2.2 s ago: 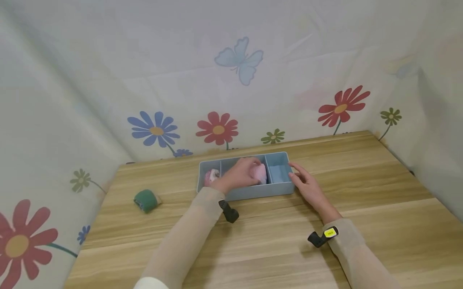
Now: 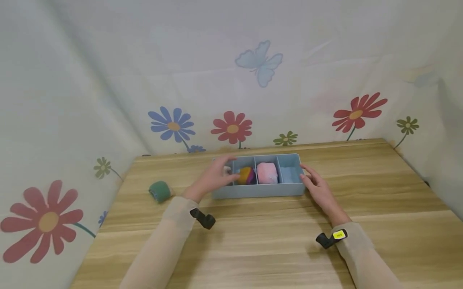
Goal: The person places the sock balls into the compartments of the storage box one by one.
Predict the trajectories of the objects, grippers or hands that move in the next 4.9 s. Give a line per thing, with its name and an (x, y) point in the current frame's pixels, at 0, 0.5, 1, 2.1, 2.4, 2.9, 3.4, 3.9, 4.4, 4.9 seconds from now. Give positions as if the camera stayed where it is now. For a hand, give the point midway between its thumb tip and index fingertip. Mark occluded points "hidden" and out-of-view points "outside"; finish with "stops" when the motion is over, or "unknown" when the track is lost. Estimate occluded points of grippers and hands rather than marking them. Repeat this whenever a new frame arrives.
green sock ball: (160, 191) (160, 191) (160, 191) (160, 191) (160, 191) (160, 191) (162, 188) (166, 188) (169, 187) (174, 179)
left hand: (234, 166) (222, 166) (211, 168) (178, 175) (171, 176) (162, 183) (163, 185) (167, 185) (171, 183) (177, 176)

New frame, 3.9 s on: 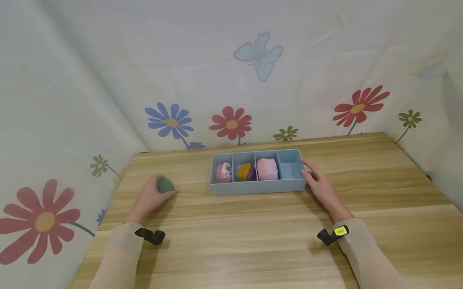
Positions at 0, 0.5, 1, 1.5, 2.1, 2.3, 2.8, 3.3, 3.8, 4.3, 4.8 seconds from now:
green sock ball: (165, 185) (168, 184) (173, 176) (183, 170) (197, 162) (200, 162) (211, 159) (227, 158) (240, 157) (254, 157) (267, 157)
left hand: (166, 182) (170, 180) (176, 174) (185, 167) (199, 160) (201, 159) (212, 157) (227, 155) (239, 155) (252, 155) (266, 156)

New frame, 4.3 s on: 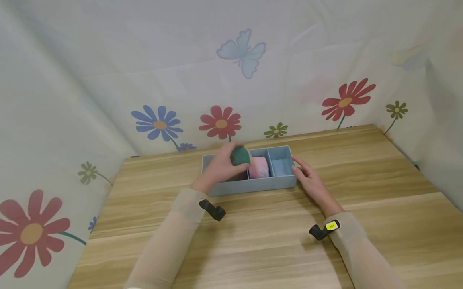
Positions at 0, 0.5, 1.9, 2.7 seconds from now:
green sock ball: (241, 157) (254, 156) (282, 159) (285, 164)
left hand: (241, 154) (256, 154) (283, 157) (285, 164)

